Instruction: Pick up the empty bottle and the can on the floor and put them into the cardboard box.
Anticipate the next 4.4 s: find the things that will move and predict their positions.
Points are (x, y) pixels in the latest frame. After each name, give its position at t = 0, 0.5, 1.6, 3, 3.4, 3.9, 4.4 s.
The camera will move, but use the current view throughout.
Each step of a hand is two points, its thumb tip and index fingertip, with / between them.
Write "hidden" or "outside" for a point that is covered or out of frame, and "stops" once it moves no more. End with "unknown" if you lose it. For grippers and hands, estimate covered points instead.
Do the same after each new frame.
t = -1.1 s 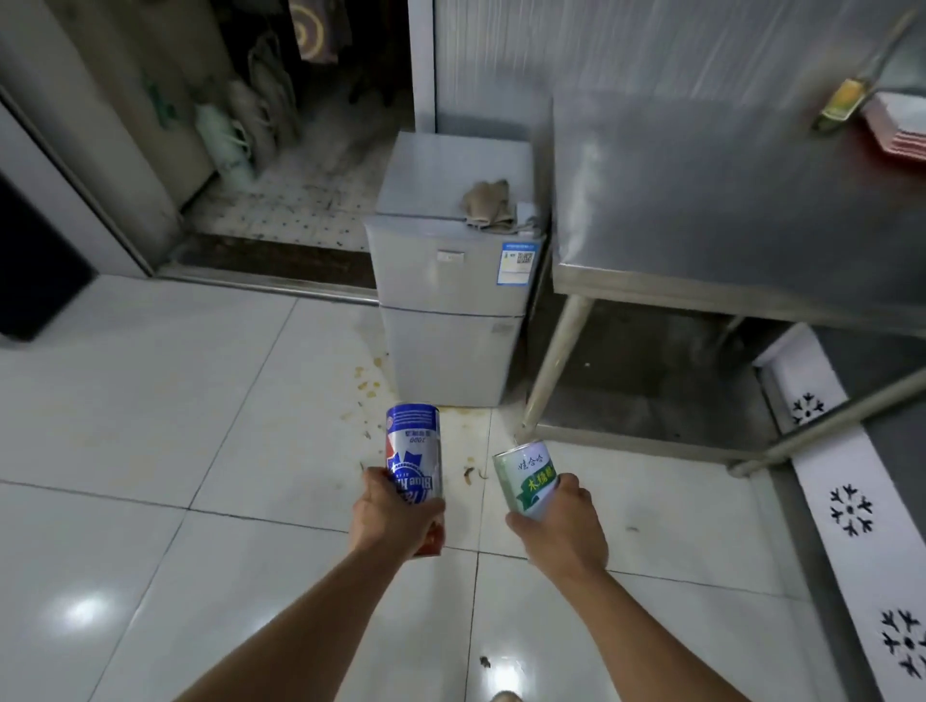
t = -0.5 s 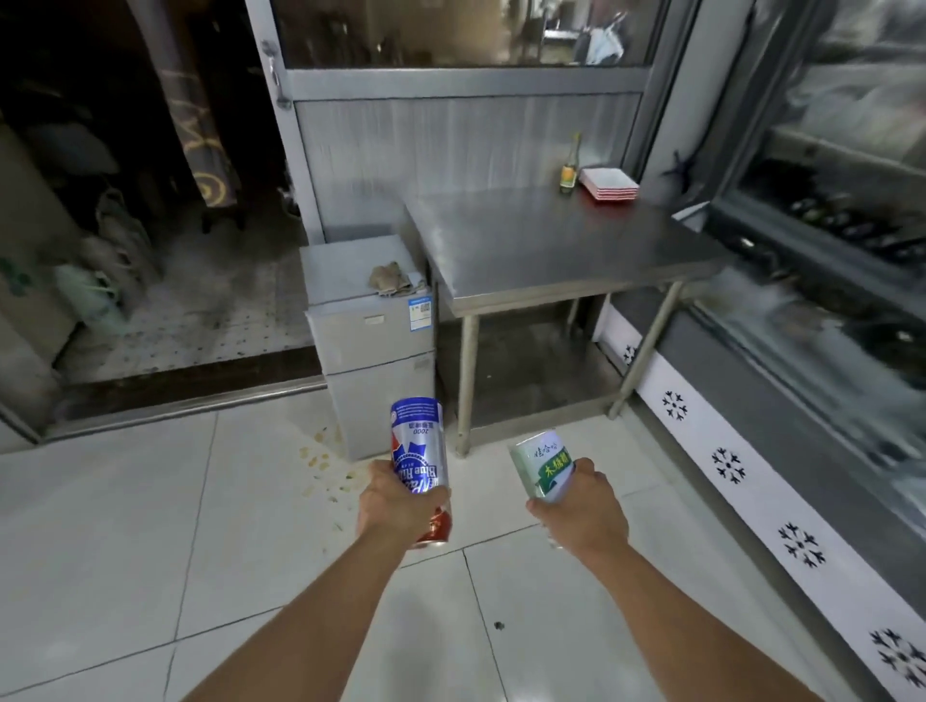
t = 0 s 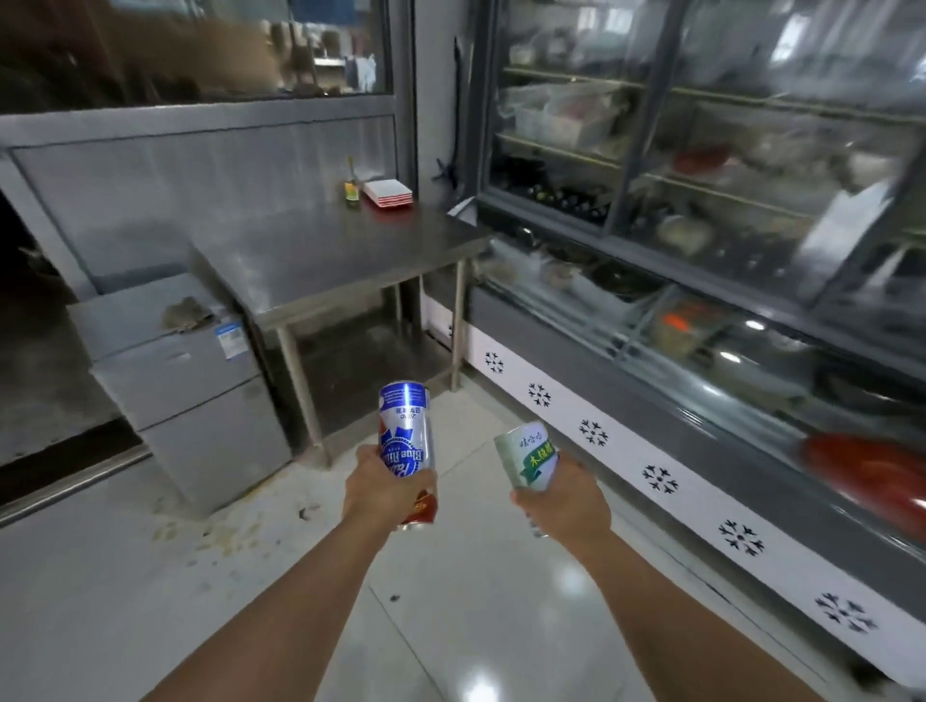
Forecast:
tall blue and silver beer can: (407, 453) outside outside outside outside outside outside
green and white can: (532, 470) outside outside outside outside outside outside
left hand: (436, 472)/(387, 447) outside/(844, 671) outside outside outside outside outside
right hand: (510, 491)/(544, 473) outside outside outside outside outside outside

